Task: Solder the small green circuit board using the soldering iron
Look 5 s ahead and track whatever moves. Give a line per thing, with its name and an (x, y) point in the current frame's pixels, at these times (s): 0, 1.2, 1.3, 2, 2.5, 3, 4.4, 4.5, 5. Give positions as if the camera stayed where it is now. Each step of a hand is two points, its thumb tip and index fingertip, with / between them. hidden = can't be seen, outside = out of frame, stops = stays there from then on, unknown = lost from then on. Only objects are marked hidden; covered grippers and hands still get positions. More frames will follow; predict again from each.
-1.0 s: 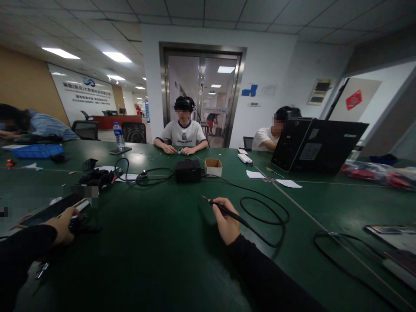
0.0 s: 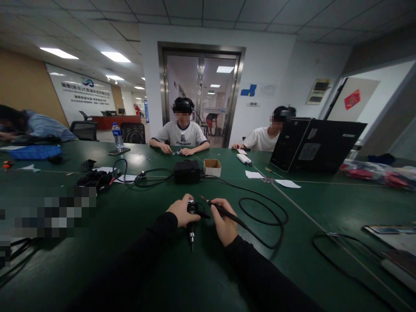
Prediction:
black corded soldering iron: (224, 211) (221, 210) (221, 211) (214, 213) stops
left hand: (197, 218)/(192, 203) (190, 195)/(192, 198) (190, 196)/(192, 197) unknown
right hand: (213, 205)/(212, 204) (211, 206)/(210, 205) (211, 206)/(210, 206) (207, 210)/(204, 207) (206, 211)/(202, 207) (206, 211)/(203, 208) (208, 212)/(205, 209) stops

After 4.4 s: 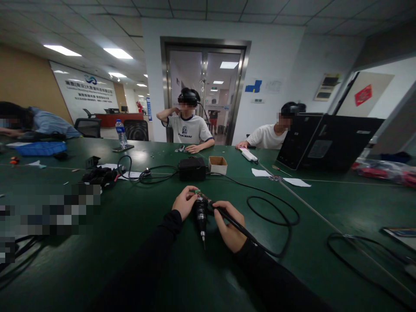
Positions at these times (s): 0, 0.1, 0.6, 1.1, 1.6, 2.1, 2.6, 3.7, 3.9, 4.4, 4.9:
black and silver electric screwdriver: (202, 218) (202, 217) (202, 218) (202, 217) (201, 217) (201, 217) (197, 221) (62, 236) (61, 235) (144, 224) (199, 216)
left hand: (197, 196)/(197, 191) (197, 196)/(198, 191) (197, 197)/(198, 191) (197, 196)/(198, 190) (196, 196)/(197, 191) (195, 194)/(196, 200) (201, 221)/(197, 203) (78, 229)/(77, 211) (76, 229)/(80, 211) (153, 222)/(152, 203) (204, 216)/(200, 199)

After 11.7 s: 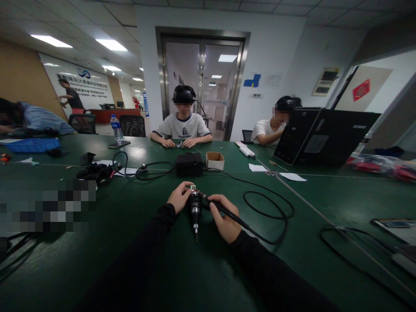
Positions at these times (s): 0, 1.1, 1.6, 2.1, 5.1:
black and silver electric screwdriver: (196, 211) hidden (195, 212) (195, 212) (134, 228)
left hand: (191, 190)/(194, 186) (212, 185)/(221, 195) unknown

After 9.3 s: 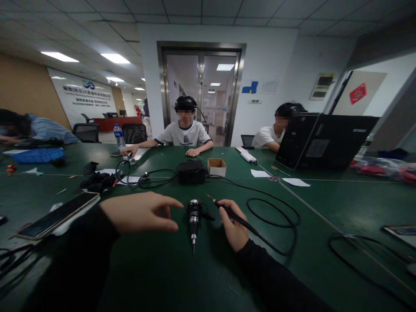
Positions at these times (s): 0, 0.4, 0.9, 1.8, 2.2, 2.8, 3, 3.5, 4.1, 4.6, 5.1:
left hand: (170, 222)/(171, 204) (202, 218)/(191, 195) (208, 216)/(198, 201) (196, 193)/(199, 199) (194, 193)/(198, 197) (191, 190)/(197, 195) (189, 197)/(193, 195) (158, 214)/(160, 212) (181, 192)/(180, 193) (200, 195)/(200, 199) (200, 193)/(198, 191)

